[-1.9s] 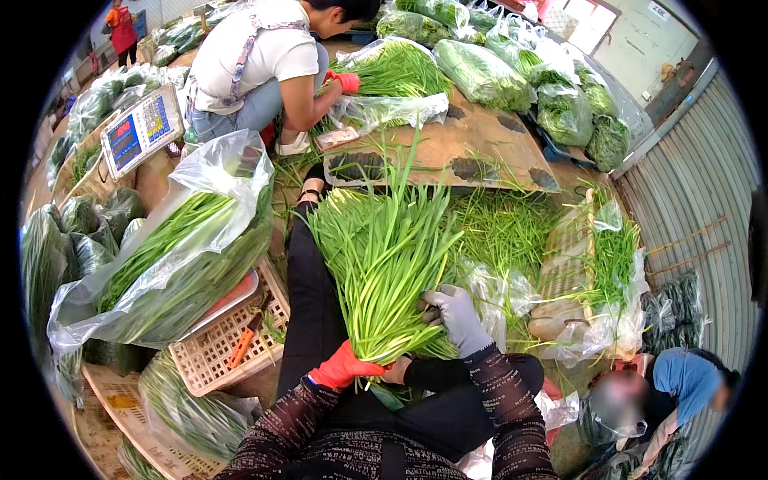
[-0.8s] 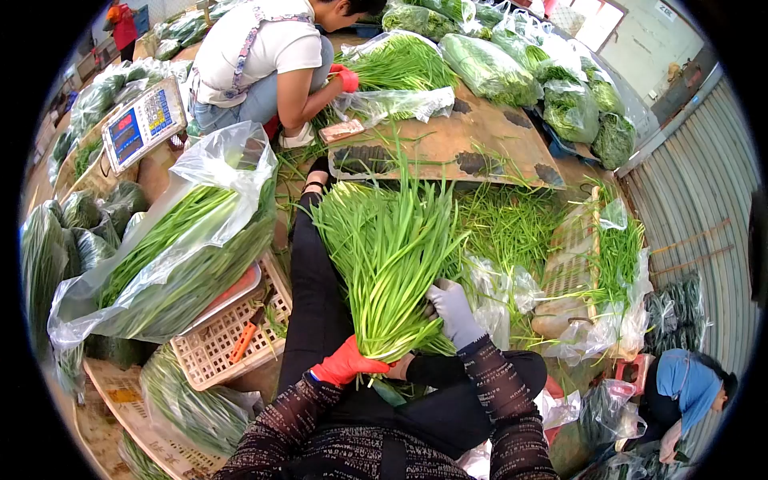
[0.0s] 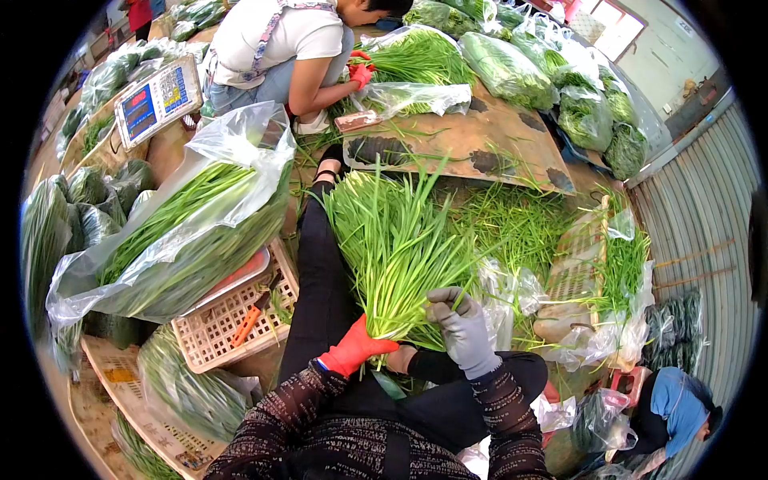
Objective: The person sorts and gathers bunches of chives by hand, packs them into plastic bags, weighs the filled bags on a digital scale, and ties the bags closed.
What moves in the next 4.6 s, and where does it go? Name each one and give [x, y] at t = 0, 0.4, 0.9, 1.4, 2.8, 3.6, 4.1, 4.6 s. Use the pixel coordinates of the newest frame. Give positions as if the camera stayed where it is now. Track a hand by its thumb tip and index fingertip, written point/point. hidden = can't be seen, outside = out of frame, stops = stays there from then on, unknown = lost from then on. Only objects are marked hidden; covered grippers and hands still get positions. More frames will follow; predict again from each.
bunch of green chives: [400, 266] [397, 266] [396, 266] [394, 266] [408, 268] [418, 269] stops
right hand: [433, 308]/[431, 299] [455, 304]/[448, 290] [481, 292]/[470, 278] [394, 336]/[407, 322] [456, 286]/[461, 285] [514, 247]/[516, 246] [482, 258]/[494, 247] [567, 246]/[579, 232]

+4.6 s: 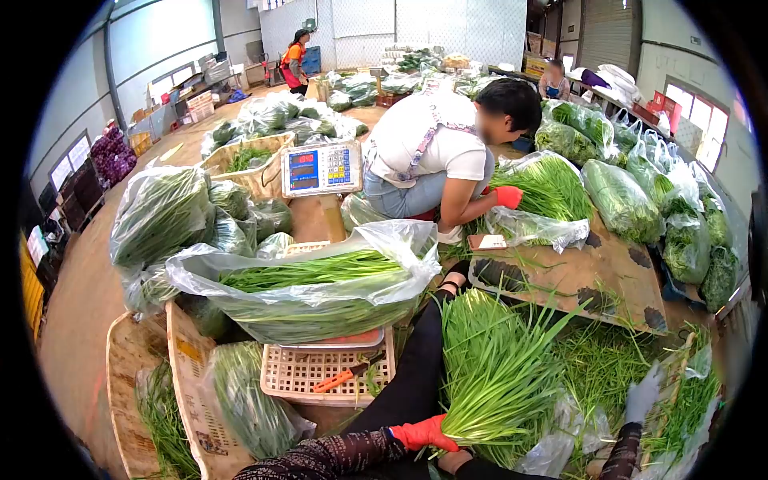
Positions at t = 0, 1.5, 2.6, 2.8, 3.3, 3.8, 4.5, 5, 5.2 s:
bunch of green chives: [504, 386] [507, 388] [497, 390] [498, 389] [501, 388] [487, 378] [512, 394] [546, 418] [533, 421]
left hand: [454, 451]/[471, 424] [461, 450]/[475, 431] [453, 451]/[470, 429] [454, 450]/[472, 428] [453, 452]/[473, 428] [456, 434]/[466, 424] [462, 446]/[471, 422] [468, 456]/[494, 442] outside/[506, 459]
right hand: [639, 384]/[653, 371] [556, 385]/[553, 383] [534, 384]/[540, 374] [534, 389]/[537, 373] [538, 394]/[540, 388] [587, 421]/[596, 413] [466, 432]/[471, 420] [506, 446]/[495, 442] [505, 448]/[498, 442]

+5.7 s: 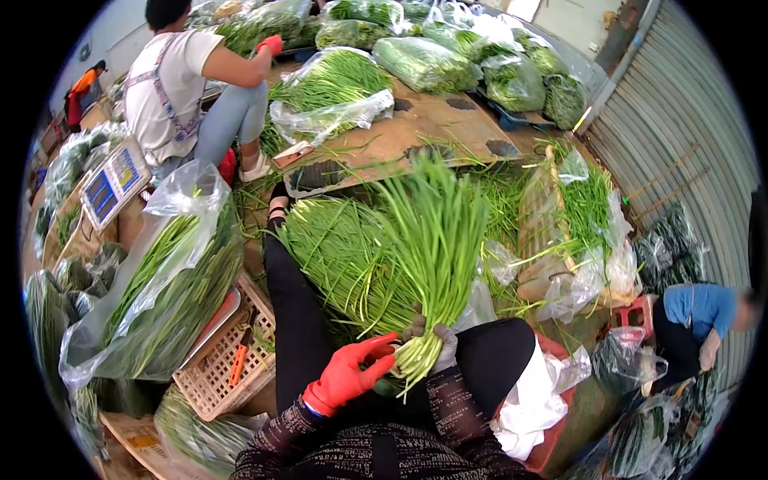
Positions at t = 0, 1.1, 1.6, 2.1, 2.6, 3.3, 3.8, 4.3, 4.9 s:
bunch of green chives: [437, 258] [290, 94] [128, 99] [116, 306] [121, 303] [113, 301] hidden hidden hidden
left hand: [390, 365]/[394, 340] [89, 323]/[90, 305] [128, 326]/[99, 275] [90, 333]/[80, 314] [87, 360]/[78, 330] unknown
right hand: [439, 327]/[416, 306] [392, 201]/[337, 165] [296, 89]/[264, 53] [182, 251]/[176, 243] [173, 246]/[139, 223] [173, 203]/[183, 156] [149, 94]/[141, 108] [150, 133]/[153, 132] [397, 233]/[397, 233]

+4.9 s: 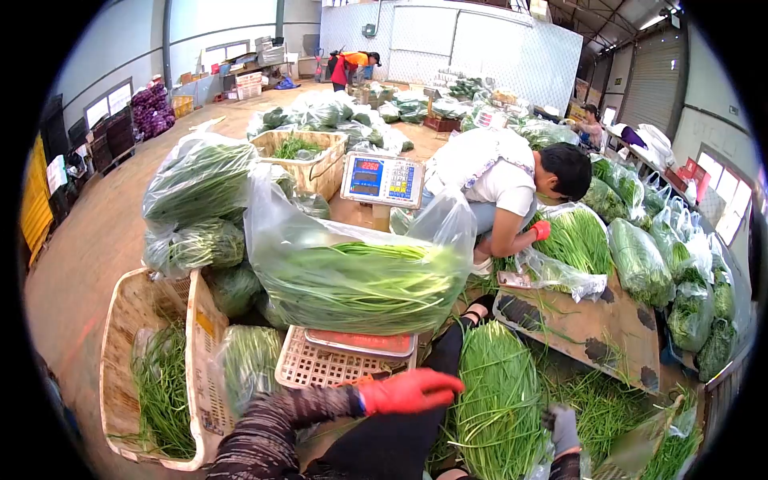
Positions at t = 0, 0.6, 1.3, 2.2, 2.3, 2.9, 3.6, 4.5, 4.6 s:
bunch of green chives: hidden hidden hidden hidden hidden hidden [485, 387] [505, 390] [505, 388]
left hand: [449, 400]/[461, 388] [468, 459]/[466, 460] [467, 452]/[466, 454] [469, 454]/[467, 455] [469, 455]/[467, 455] [465, 439]/[457, 432] [481, 421]/[480, 418] [472, 404]/[477, 409] [471, 405]/[475, 411]
right hand: [551, 401]/[549, 401] [541, 450]/[541, 449] [512, 419]/[519, 415] [655, 384]/[664, 377] [663, 397]/[677, 389] [491, 434]/[497, 428] [468, 431]/[481, 424] [534, 411]/[539, 410] [528, 425]/[531, 425]

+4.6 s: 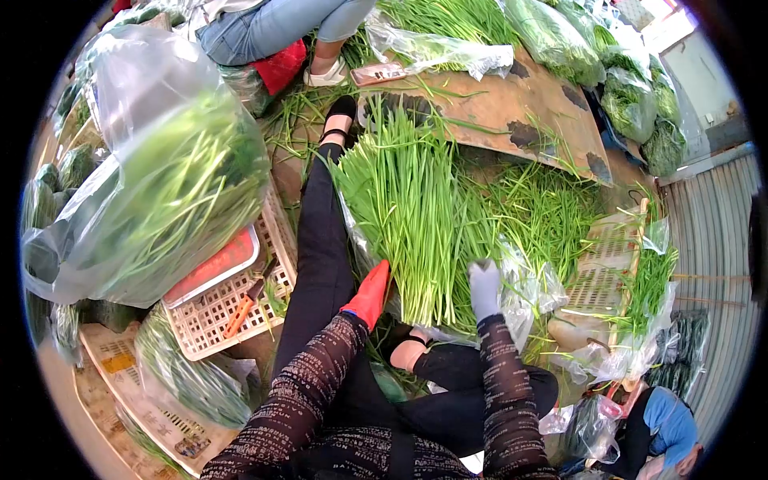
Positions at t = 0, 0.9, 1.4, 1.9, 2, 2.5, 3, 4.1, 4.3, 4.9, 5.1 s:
bunch of green chives: [418, 223] [388, 226] [389, 220] [411, 239] [418, 220] [402, 230] [397, 226] stops
left hand: [383, 265]/[393, 264] [385, 283]/[408, 288] [400, 299]/[404, 292] [400, 328]/[424, 308] [395, 311]/[419, 304] [384, 291]/[414, 296] [378, 288]/[411, 297] [409, 317]/[413, 303] stops
right hand: [469, 264]/[472, 260] [414, 314]/[424, 297] [403, 262]/[412, 262] [518, 283]/[516, 285] [508, 285]/[505, 290] [440, 272]/[444, 271] [404, 242]/[417, 248] [418, 278]/[420, 275] [427, 242]/[430, 247] [461, 247]/[458, 245] [485, 249]/[486, 239]

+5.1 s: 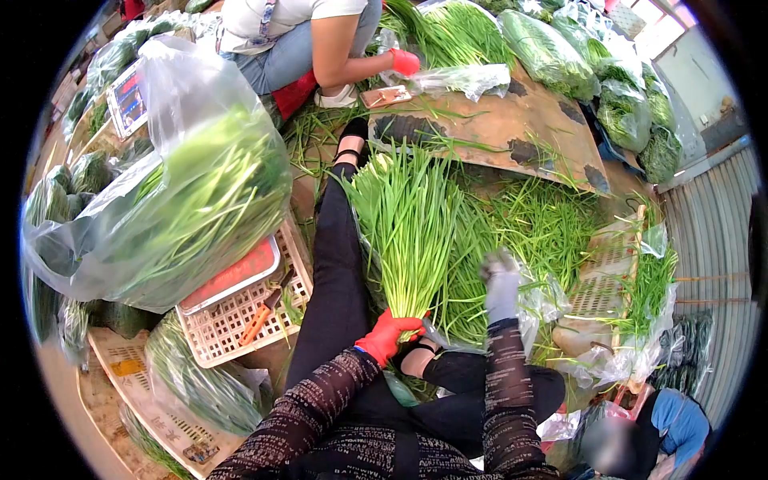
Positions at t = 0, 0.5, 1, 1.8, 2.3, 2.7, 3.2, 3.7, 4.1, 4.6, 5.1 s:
bunch of green chives: [409, 238] [410, 242] [420, 234] [404, 242] [404, 242] [417, 253] [410, 252] stops
left hand: [418, 324]/[422, 307] [418, 328]/[421, 309] [409, 324]/[426, 316] [412, 320]/[422, 310] [404, 319]/[422, 310] [412, 325]/[428, 337] [406, 317]/[420, 312] [401, 309]/[420, 311] [399, 309]/[420, 311] [400, 311]/[417, 311] [409, 321]/[418, 322]
right hand: [490, 258]/[491, 249] [449, 279]/[453, 282] [441, 303]/[443, 288] [445, 288]/[442, 286] [430, 297]/[432, 286] [413, 300]/[415, 291] [435, 300]/[429, 294] [440, 291]/[455, 290] [433, 292]/[449, 290] [421, 311]/[425, 307] [561, 309]/[559, 294]

